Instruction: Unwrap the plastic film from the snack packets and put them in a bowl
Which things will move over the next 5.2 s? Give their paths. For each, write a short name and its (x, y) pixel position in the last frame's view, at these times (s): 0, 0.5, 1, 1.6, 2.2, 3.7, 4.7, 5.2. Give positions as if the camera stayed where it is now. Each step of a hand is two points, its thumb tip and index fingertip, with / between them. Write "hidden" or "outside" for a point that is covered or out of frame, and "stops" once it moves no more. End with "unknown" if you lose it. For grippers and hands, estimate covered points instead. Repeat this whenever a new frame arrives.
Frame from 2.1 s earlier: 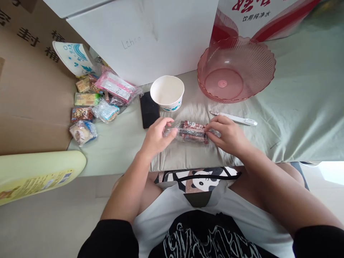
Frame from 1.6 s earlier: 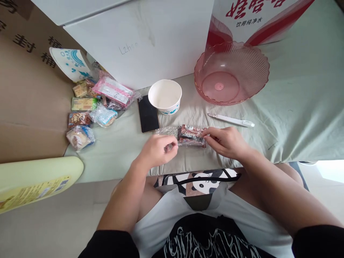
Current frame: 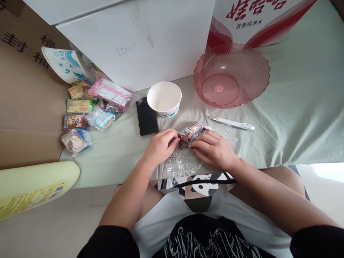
brown and red snack packets: (191, 134) (188, 139) (197, 134) (239, 79) (212, 81) stops
clear plastic film: (184, 159) (184, 153) (185, 149) (187, 155) (173, 154) (186, 132) (183, 136) (184, 135)
left hand: (178, 138)/(178, 142) (175, 137)/(175, 142) (166, 131)/(163, 135) (167, 138)/(162, 144) (153, 128)/(150, 138) (154, 122)/(152, 129) (154, 118)/(155, 132) (157, 121)/(156, 130)
right hand: (194, 147)/(189, 148) (194, 145)/(187, 137) (198, 140)/(193, 131) (240, 92)/(251, 73) (200, 140)/(197, 141) (215, 121)/(217, 106) (213, 124)/(212, 119) (214, 127)/(212, 111)

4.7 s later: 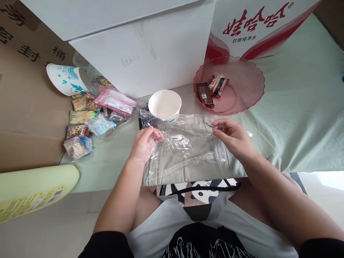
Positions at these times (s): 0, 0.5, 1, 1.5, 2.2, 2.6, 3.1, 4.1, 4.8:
clear plastic film: (183, 142) (183, 141) (185, 139) (181, 135) (185, 171) (181, 154) (200, 143) (194, 146) (191, 145)
left hand: (155, 125)/(156, 137) (157, 128)/(157, 136) (155, 131)/(155, 141) (139, 128)/(142, 140) (151, 135)/(157, 131) (147, 126)/(148, 124) (165, 125)/(182, 132) (176, 143)/(185, 131) (168, 128)/(152, 115)
right hand: (212, 131)/(211, 126) (213, 133)/(211, 118) (222, 124)/(218, 121) (215, 128)/(211, 128) (219, 139)/(205, 144) (194, 153)/(199, 159) (210, 130)/(209, 132) (199, 148)/(187, 138) (197, 142)/(197, 124)

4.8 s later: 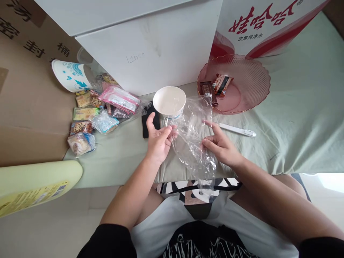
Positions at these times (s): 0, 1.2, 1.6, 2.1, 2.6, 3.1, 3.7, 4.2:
clear plastic film: (195, 143) (193, 142) (194, 146) (194, 147) (196, 152) (197, 156) (194, 155) (198, 147)
left hand: (172, 125)/(156, 113) (184, 136)/(181, 126) (184, 135)/(184, 135) (185, 136)/(182, 138) (184, 134)/(183, 140) (186, 139)/(182, 144) (189, 141)/(186, 140) (177, 141)/(180, 143)
right hand: (200, 141)/(200, 122) (200, 142)/(196, 134) (200, 141)/(197, 138) (204, 138)/(201, 138) (204, 138)/(203, 140) (199, 143)/(211, 148) (199, 145)/(202, 148) (205, 145)/(203, 128)

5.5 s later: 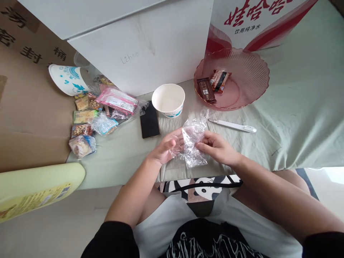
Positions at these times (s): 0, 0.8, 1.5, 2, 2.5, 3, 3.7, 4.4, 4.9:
clear plastic film: (193, 142) (188, 137) (195, 145) (194, 146) (195, 142) (191, 145) (206, 154) (182, 126) (168, 103)
left hand: (174, 143)/(192, 133) (179, 133)/(178, 136) (190, 143)/(189, 135) (193, 147)/(191, 141) (193, 146)/(192, 136) (189, 141)/(184, 137) (205, 153)/(206, 150) (187, 131)/(177, 120) (151, 95)/(146, 81)
right hand: (194, 145)/(196, 145) (197, 139)/(202, 131) (195, 146)/(199, 146) (194, 147)/(193, 138) (195, 144)/(197, 144) (196, 145)/(196, 135) (213, 127)/(214, 123) (207, 133)/(205, 132) (204, 135)/(203, 136)

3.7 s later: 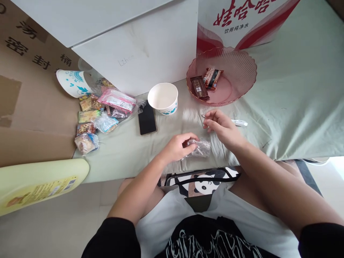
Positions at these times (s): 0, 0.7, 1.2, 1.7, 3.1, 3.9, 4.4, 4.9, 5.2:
clear plastic film: (200, 148) (178, 122) (152, 95) stops
pink wafer packets: (118, 100) (118, 100) (118, 100) (122, 102) (177, 128) (177, 124) (178, 122) (171, 119) (173, 121)
clear plastic film: (121, 102) (121, 102) (121, 102) (126, 103) (183, 139) (182, 126) (180, 125) (172, 120) (174, 122)
white utility knife: (236, 123) (236, 123) (236, 123) (236, 123) (193, 140) (193, 124) (186, 124) (204, 121) (201, 121)
left hand: (197, 146)/(198, 144) (179, 125)/(170, 116) (147, 94)/(141, 81) (124, 106)/(117, 96) (174, 128)/(172, 121) (183, 132)/(178, 122) (183, 134)/(177, 129) (172, 125)/(163, 123) (175, 127)/(167, 124)
right hand: (203, 121)/(205, 118) (198, 127)/(197, 126) (195, 129)/(195, 130) (192, 131)/(193, 133) (196, 144)/(188, 142) (197, 132)/(193, 130) (192, 134)/(196, 131) (207, 128)/(206, 122) (207, 126)/(206, 122)

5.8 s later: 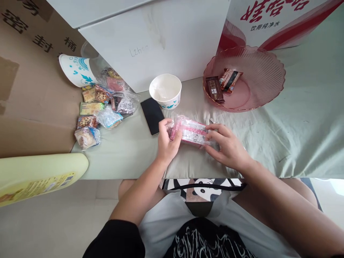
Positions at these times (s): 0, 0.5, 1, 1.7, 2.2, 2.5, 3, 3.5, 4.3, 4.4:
pink wafer packets: (191, 133) (196, 130) (196, 131) (194, 137) (198, 140) (200, 143) (206, 146) (210, 142) (243, 119) (248, 98)
clear plastic film: (188, 130) (192, 130) (199, 130) (198, 134) (190, 145) (190, 157) (181, 149) (169, 140) (175, 140) (175, 142)
left hand: (181, 130)/(171, 120) (165, 130)/(160, 121) (178, 138)/(180, 140) (181, 137)/(181, 140) (179, 131)/(177, 136) (178, 133)/(174, 141) (171, 132)/(166, 138) (147, 121)/(145, 131) (144, 121)/(142, 131) (148, 122)/(146, 131)
right hand: (206, 144)/(204, 140) (228, 133)/(222, 124) (214, 136)/(211, 140) (208, 140)/(206, 141) (204, 144)/(205, 133) (206, 144)/(197, 132) (220, 122)/(192, 134) (213, 137)/(199, 135) (243, 112)/(243, 114) (254, 96)/(253, 95)

